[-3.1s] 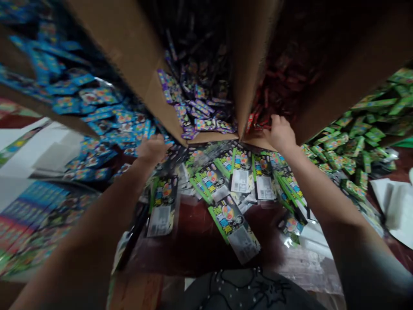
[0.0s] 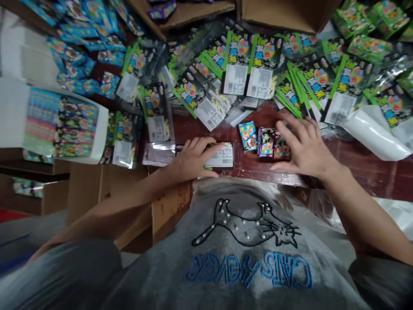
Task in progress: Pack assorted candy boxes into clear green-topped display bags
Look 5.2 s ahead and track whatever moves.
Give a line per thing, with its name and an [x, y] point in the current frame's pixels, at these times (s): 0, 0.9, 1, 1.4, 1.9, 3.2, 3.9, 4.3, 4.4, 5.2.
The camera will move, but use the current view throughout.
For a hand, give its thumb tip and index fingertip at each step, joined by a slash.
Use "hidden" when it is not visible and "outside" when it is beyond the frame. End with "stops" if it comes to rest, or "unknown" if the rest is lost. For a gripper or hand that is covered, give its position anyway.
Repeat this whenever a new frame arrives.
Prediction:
green-topped display bag: [206, 155] [198, 161] [201, 156] [211, 149] [213, 157] [213, 158] [217, 157] [207, 156] [206, 155] [231, 159]
blue candy box: [248, 135] [228, 125] [222, 130] [242, 131] [253, 157] hidden hidden hidden hidden hidden
purple candy box: [265, 142] [265, 142] [265, 142] [265, 142] [265, 142] [265, 142] [250, 151] [243, 144] [242, 152] [259, 159]
red candy box: [281, 146] [281, 146] [281, 146] hidden hidden hidden hidden hidden hidden [278, 160]
left hand: [219, 176]/[224, 145] [222, 168]/[203, 135] [227, 164]/[205, 130] [231, 157]/[219, 120] [229, 171]/[231, 137] [226, 172]/[232, 142] [231, 171]/[231, 141] [225, 170]/[222, 139] [224, 169]/[222, 139] [237, 174]/[244, 145]
right hand: [268, 168]/[271, 125] [223, 125]/[231, 111] [227, 116]/[232, 109] [250, 133]/[245, 113] [259, 162]/[260, 145] [258, 178]/[258, 135] [245, 173]/[242, 132] [248, 159]/[243, 140] [246, 165]/[241, 146] [282, 179]/[272, 148]

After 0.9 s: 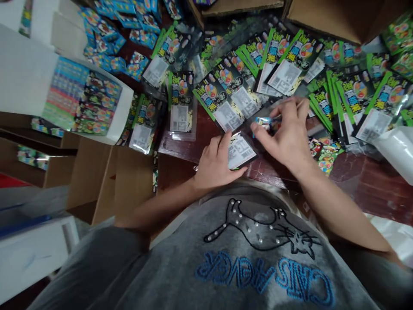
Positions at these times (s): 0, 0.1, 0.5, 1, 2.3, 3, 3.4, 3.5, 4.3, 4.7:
green-topped display bag: [229, 157] [236, 152] [246, 147] [248, 155] [245, 156] [247, 156] [237, 153] [237, 152] [261, 160] [267, 161]
blue candy box: [263, 124] [256, 128] [277, 133] [283, 161] hidden hidden hidden hidden hidden hidden
purple candy box: [306, 151] [306, 151] [306, 151] [306, 151] [306, 151] [285, 155] [274, 147] [273, 154] [286, 164] hidden
red candy box: [314, 149] [314, 149] hidden hidden hidden hidden hidden hidden [301, 168] [294, 164]
left hand: [241, 167]/[231, 131] [248, 164]/[235, 126] [253, 157]/[251, 118] [249, 171]/[260, 137] [245, 171]/[257, 142] [249, 171]/[255, 141] [243, 169]/[246, 138] [243, 169]/[247, 138] [255, 175]/[268, 147] [263, 177]/[273, 146]
right hand: [258, 123]/[266, 110] [266, 115]/[269, 109] [287, 136]/[283, 115] [289, 167]/[291, 150] [283, 183]/[291, 139] [268, 176]/[270, 133] [270, 162]/[269, 142] [267, 168]/[266, 148] [303, 188]/[299, 155] [293, 181]/[295, 155]

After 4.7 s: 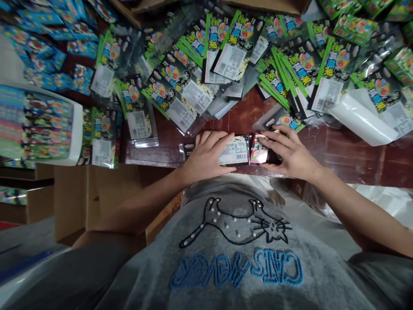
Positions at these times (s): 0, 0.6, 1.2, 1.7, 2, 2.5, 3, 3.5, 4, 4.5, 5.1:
green-topped display bag: [219, 152] [222, 152] [224, 152] [229, 150] [234, 142] [270, 137] [266, 145] [271, 145] [280, 143] [276, 144] [264, 144]
green candy box: hidden hidden hidden [274, 145] [285, 134] [316, 72] hidden hidden hidden hidden hidden
curled white backing sheet: [361, 119] [361, 119] [361, 119] [361, 119] [361, 119] [361, 119] [361, 119] [361, 119] [361, 119] [361, 119] [350, 122]
left hand: [234, 168]/[235, 136] [235, 167]/[239, 136] [237, 168]/[241, 137] [241, 166]/[248, 132] [246, 157]/[252, 122] [275, 125]/[268, 82] [271, 120]/[270, 110] [280, 111]/[278, 114] [299, 107]/[288, 112] [286, 116]/[284, 119] [349, 122]/[372, 84]
right hand: [261, 167]/[256, 140] [259, 170]/[256, 147] [259, 168]/[254, 143] [273, 162]/[264, 134] [281, 156]/[268, 127] [300, 117]/[297, 97] [293, 129]/[296, 120] [301, 124]/[298, 120] [313, 115]/[307, 122] [310, 133]/[310, 126] [403, 104]/[359, 128]

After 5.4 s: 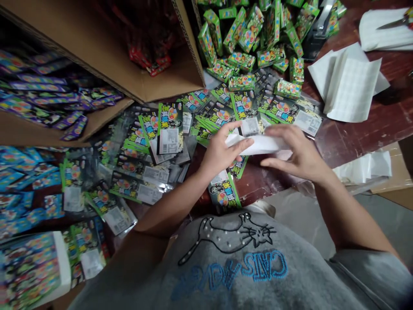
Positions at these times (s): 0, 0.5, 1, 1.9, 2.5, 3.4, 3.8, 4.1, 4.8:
curled white backing sheet: [259, 145] [270, 152] [312, 158] [375, 168] stops
white sticker sheet: [353, 87] [353, 87] [353, 87] [360, 87] [358, 84] [282, 186] [270, 181] [267, 182] [274, 178]
left hand: [250, 139]/[241, 127] [252, 159]/[250, 146] [255, 157]/[248, 149] [270, 157]/[269, 148] [284, 158]/[283, 148] [277, 164]/[275, 157] [271, 154]/[259, 155] [267, 155]/[257, 154] [269, 144]/[252, 156]
right hand: [268, 158]/[269, 135] [294, 141]/[291, 157] unknown

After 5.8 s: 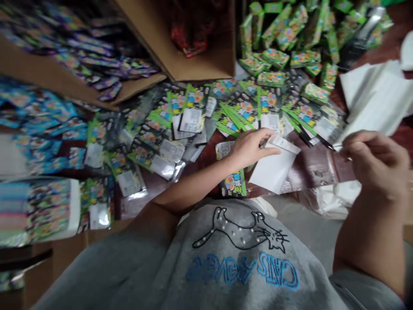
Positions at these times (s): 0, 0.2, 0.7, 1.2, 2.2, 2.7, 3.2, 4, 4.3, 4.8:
green-topped display bag: [232, 172] [228, 171] [223, 180] [221, 181] [219, 185] [219, 185] [221, 187] [222, 193] [214, 195] [86, 207]
white sticker sheet: [274, 164] [262, 166] stops
left hand: [271, 146]/[268, 136] [229, 143]/[229, 133] [222, 157]/[226, 154] [224, 162]/[221, 155] [209, 174]/[208, 166] [211, 172]/[211, 169] [213, 179]/[213, 170] [214, 178]/[213, 175] [204, 187]/[204, 178] [58, 180]/[53, 177]
right hand: [342, 146]/[342, 145] [326, 143]/[328, 141] [223, 160]/[218, 133] [225, 156]/[214, 133] [229, 168]/[240, 139] [224, 172]/[231, 138] [228, 168]/[237, 133] [218, 180]/[222, 173] [211, 179]/[204, 177] [184, 185]/[157, 165]

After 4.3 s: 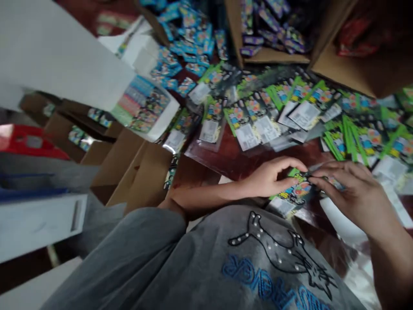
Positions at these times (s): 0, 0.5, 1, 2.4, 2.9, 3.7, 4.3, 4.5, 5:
green-topped display bag: [292, 193] [175, 127] [177, 126] [177, 126] [177, 126] [177, 126] [177, 126] [177, 126] hidden
green-topped display bag: [241, 125] [238, 127] hidden [255, 147] [235, 136] stops
blue candy box: hidden hidden hidden [176, 80] [178, 76] [268, 138] [290, 167] [287, 168] [284, 167]
purple candy box: hidden hidden hidden hidden hidden [315, 140] [307, 162] [311, 165] [300, 165]
left hand: [300, 181]/[304, 173] [179, 95]/[174, 91] unknown
right hand: [313, 179]/[309, 173] [250, 163]/[241, 131] [250, 164]/[242, 152] [267, 129]/[268, 142] [244, 86]/[251, 73] [328, 123]/[319, 120] [315, 177]/[299, 162] [306, 159]/[315, 153] outside

